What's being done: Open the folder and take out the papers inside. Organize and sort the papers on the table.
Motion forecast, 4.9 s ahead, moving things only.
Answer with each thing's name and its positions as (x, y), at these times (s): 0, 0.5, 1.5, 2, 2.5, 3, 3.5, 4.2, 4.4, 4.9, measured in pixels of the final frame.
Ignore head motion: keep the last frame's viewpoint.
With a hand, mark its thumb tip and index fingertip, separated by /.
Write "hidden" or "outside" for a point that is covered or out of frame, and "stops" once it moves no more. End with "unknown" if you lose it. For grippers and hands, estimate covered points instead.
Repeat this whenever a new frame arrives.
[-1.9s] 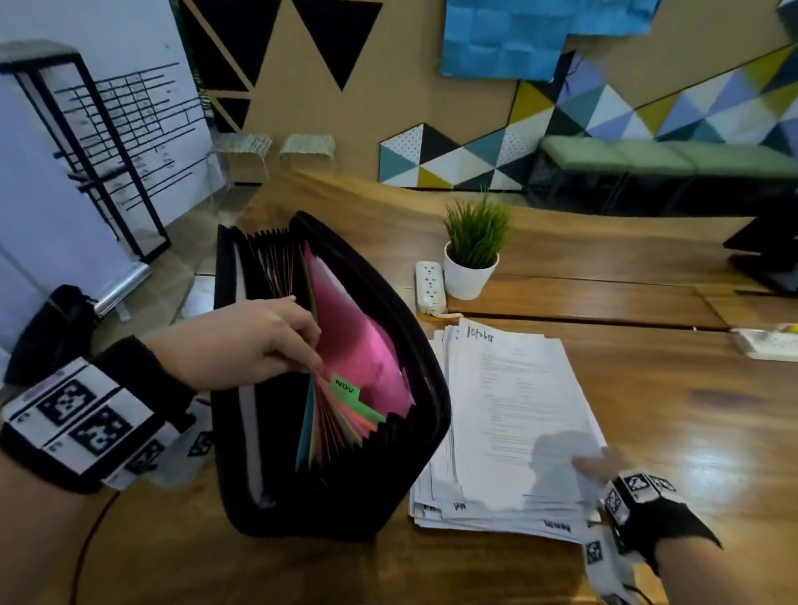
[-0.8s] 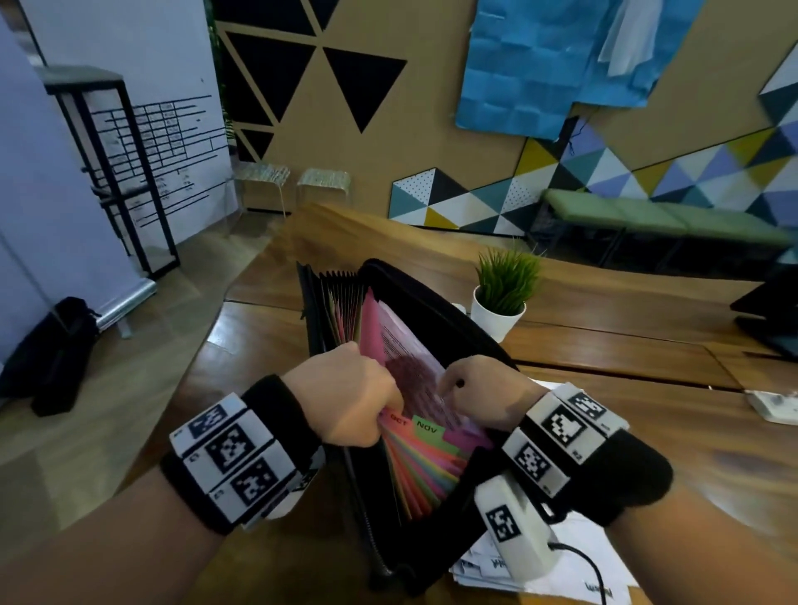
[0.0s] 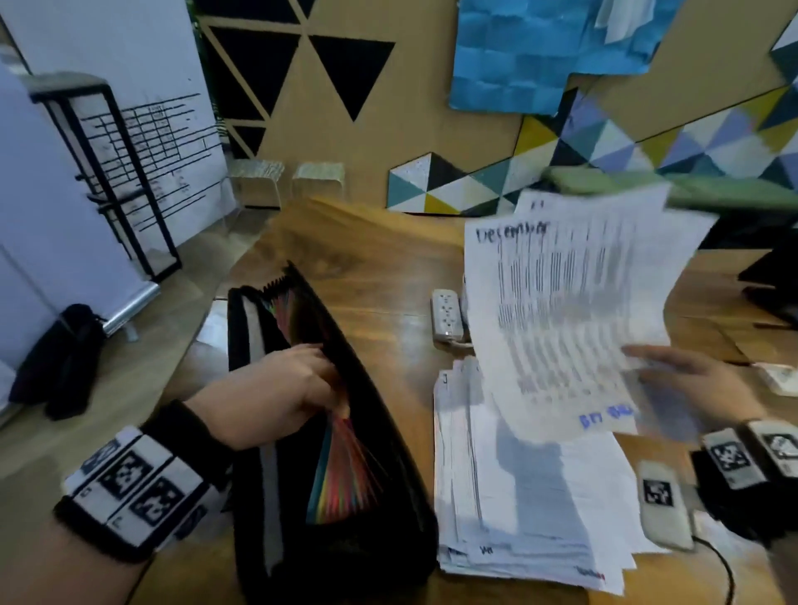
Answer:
black accordion folder: (330, 443) (308, 411) (276, 444) stops
printed sheets labeled December: (567, 314) (517, 448) (515, 488) (498, 521) (504, 519) (509, 519) (505, 521) (505, 547) stops
stack of printed papers: (530, 480) (530, 480) (520, 480) (496, 515) (504, 514) (515, 519) (516, 517) (510, 520) (513, 516) (511, 513)
left hand: (325, 406)/(338, 422) (311, 364)/(331, 391) (468, 480)/(460, 487) (448, 490)/(437, 500) (446, 497)/(421, 473) (433, 446)/(418, 439) (432, 437)/(440, 422) (434, 428)/(435, 413) (443, 421)/(444, 421) (435, 415)/(429, 415)
right hand: (621, 370)/(621, 357) (591, 468)/(598, 455) (557, 496)/(588, 463) (537, 523)/(574, 490) (533, 530)/(564, 460) (546, 535)/(563, 468) (516, 454)/(515, 418) (489, 439)/(490, 440) (486, 441)/(485, 432) (500, 463)/(496, 459)

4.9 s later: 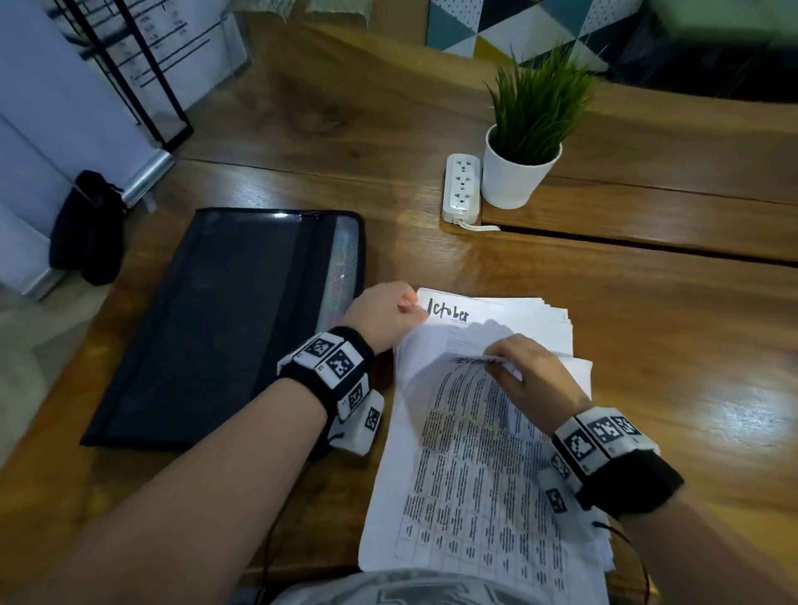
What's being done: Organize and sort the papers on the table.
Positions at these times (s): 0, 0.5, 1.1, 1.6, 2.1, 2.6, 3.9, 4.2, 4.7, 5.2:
printed sheets labeled December: (480, 462) (482, 462) (480, 459) (483, 456) (484, 462) (489, 461) (488, 447) (487, 457) (494, 461) (492, 453)
left hand: (422, 309)/(415, 308) (421, 307)/(420, 304) (438, 319)/(440, 307) (448, 342)/(444, 332) (419, 329)/(407, 333) (429, 302)/(430, 325) (437, 306)/(442, 322) (441, 334)/(428, 304) (451, 328)/(442, 307) (432, 325)/(428, 314)
right hand: (491, 370)/(488, 364) (489, 374)/(481, 370) (493, 356)/(481, 357) (497, 355)/(485, 336) (497, 362)/(483, 339) (500, 357)/(491, 330) (488, 343)/(482, 311) (499, 366)/(495, 362) (518, 367)/(512, 350) (506, 363)/(501, 319)

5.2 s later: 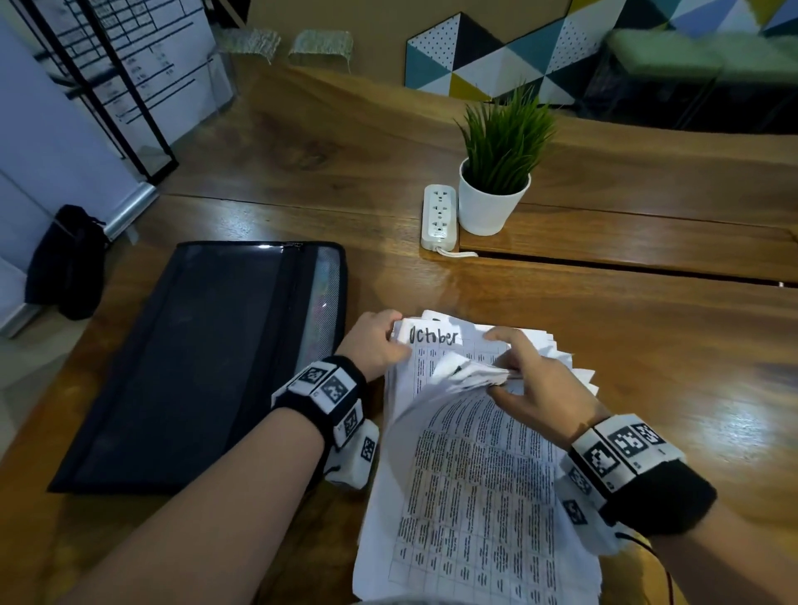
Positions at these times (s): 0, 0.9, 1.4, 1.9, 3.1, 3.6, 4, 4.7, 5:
printed sheets labeled December: (476, 480) (476, 491) (480, 489) (471, 497) (474, 483) (475, 490) (481, 487) (477, 492) (481, 494)
left hand: (413, 352)/(410, 341) (435, 341)/(426, 320) (433, 371)/(425, 332) (413, 351)/(419, 336) (430, 341)/(441, 374) (422, 360)/(417, 359) (412, 358)/(412, 359) (441, 379)/(432, 359) (417, 369)/(418, 355)
right hand: (486, 387)/(480, 344) (490, 390)/(474, 378) (500, 385)/(490, 367) (497, 399)/(469, 387) (488, 387)/(482, 363) (487, 396)/(486, 382) (486, 388)/(482, 349) (497, 393)/(483, 385) (506, 394)/(484, 369)

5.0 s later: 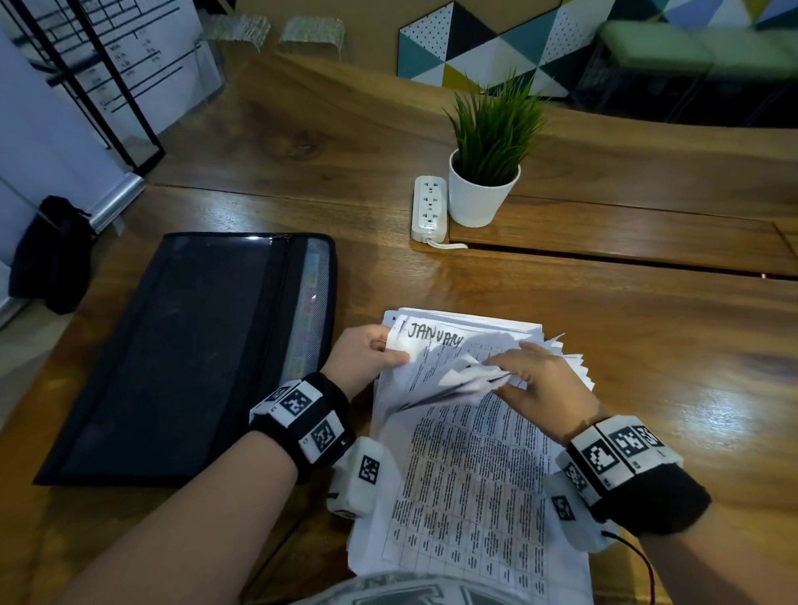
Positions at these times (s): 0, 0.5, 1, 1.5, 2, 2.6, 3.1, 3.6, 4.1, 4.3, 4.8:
printed sheets labeled December: (468, 480) (468, 485) (469, 481) (471, 451) (492, 439) hidden hidden hidden hidden hidden hidden
printed sheet labeled January: (443, 349) (452, 369) (441, 349) (313, 305) (353, 373) (472, 451) (453, 479) (469, 473) (465, 487) stops
left hand: (406, 359)/(407, 346) (417, 362)/(413, 345) (413, 372)/(420, 390) (235, 238)/(254, 246) (287, 273)/(301, 285) (418, 359)/(414, 350) (395, 348)/(388, 347) (392, 335)/(394, 336) (396, 346)/(392, 338) (400, 345)/(393, 335) (419, 350)/(426, 362)
right hand: (493, 383)/(472, 359) (496, 394)/(482, 393) (497, 382)/(479, 361) (448, 340)/(443, 313) (476, 321)/(467, 319) (467, 336)/(461, 331) (463, 387)/(464, 377) (492, 375)/(472, 361) (487, 402)/(458, 377) (485, 397)/(471, 343) (491, 394)/(466, 372)

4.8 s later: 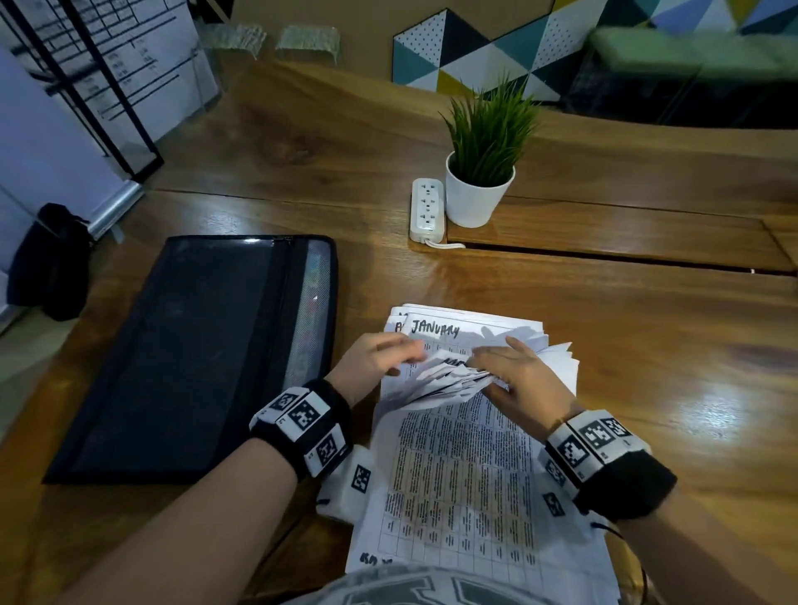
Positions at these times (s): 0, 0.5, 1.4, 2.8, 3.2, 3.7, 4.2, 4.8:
printed sheet labeled January: (468, 474) (470, 474) (452, 422) hidden hidden hidden hidden hidden
printed sheet labeled January: (449, 339) (453, 340) (276, 326) (461, 480) (467, 471) (468, 480) (465, 478) (468, 485)
printed sheets labeled February: hidden hidden hidden hidden hidden hidden (415, 317) (440, 325)
left hand: (420, 346)/(427, 357) (415, 356)/(400, 375) (209, 250)/(223, 253) (387, 345)/(385, 346) (420, 339)/(425, 351) (408, 345)/(408, 318) (429, 357)/(430, 353) (429, 341)/(421, 336)
right hand: (490, 387)/(466, 367) (485, 382)/(472, 368) (469, 321)/(453, 309) (474, 396)/(448, 386) (473, 375)/(453, 365) (485, 394)/(452, 374) (497, 400)/(464, 371) (509, 407)/(472, 381)

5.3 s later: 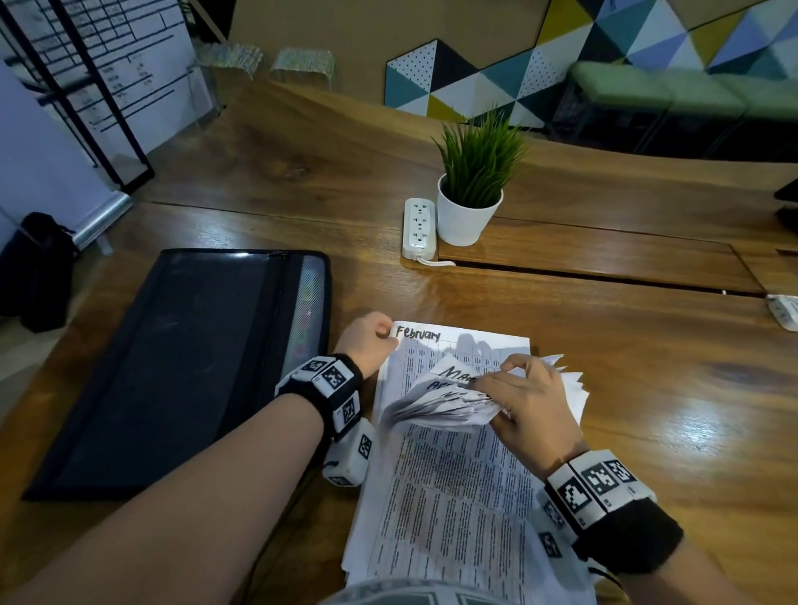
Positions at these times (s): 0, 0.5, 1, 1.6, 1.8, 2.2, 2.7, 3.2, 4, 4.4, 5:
stack of printed papers: (461, 459) (467, 460) (467, 465) (463, 464) (466, 463) (468, 474) (461, 466) (462, 474) (464, 470) (466, 515) (483, 488)
printed sheet labeled January: hidden hidden hidden hidden hidden hidden hidden (435, 348) (460, 364) (456, 440) (449, 586)
printed sheet labeled January: (455, 496) (459, 497) (461, 494) (457, 493) (460, 492) (456, 487) (454, 459) (452, 484) (454, 486) (456, 520) (495, 463)
printed sheets labeled February: (449, 347) (457, 348) (446, 351) (439, 349) (435, 351) (359, 339) (242, 302) (298, 351) (331, 245) (424, 283) (426, 379)
left hand: (395, 338)/(392, 326) (420, 344)/(413, 338) (420, 373)/(414, 334) (389, 335)/(407, 364) (402, 385)/(403, 385) (301, 313)/(310, 314) (165, 279)/(156, 290) (230, 311)/(225, 320) (256, 227)/(255, 238) (359, 247)/(356, 258) (415, 397)/(430, 386)
right hand: (494, 411)/(468, 387) (508, 424)/(474, 393) (499, 411)/(465, 388) (503, 412)/(471, 386) (499, 412)/(466, 384) (471, 369)/(451, 345) (441, 366)/(443, 320) (465, 385)/(461, 358) (474, 395)/(464, 371) (532, 428)/(506, 419) (534, 367)/(509, 342)

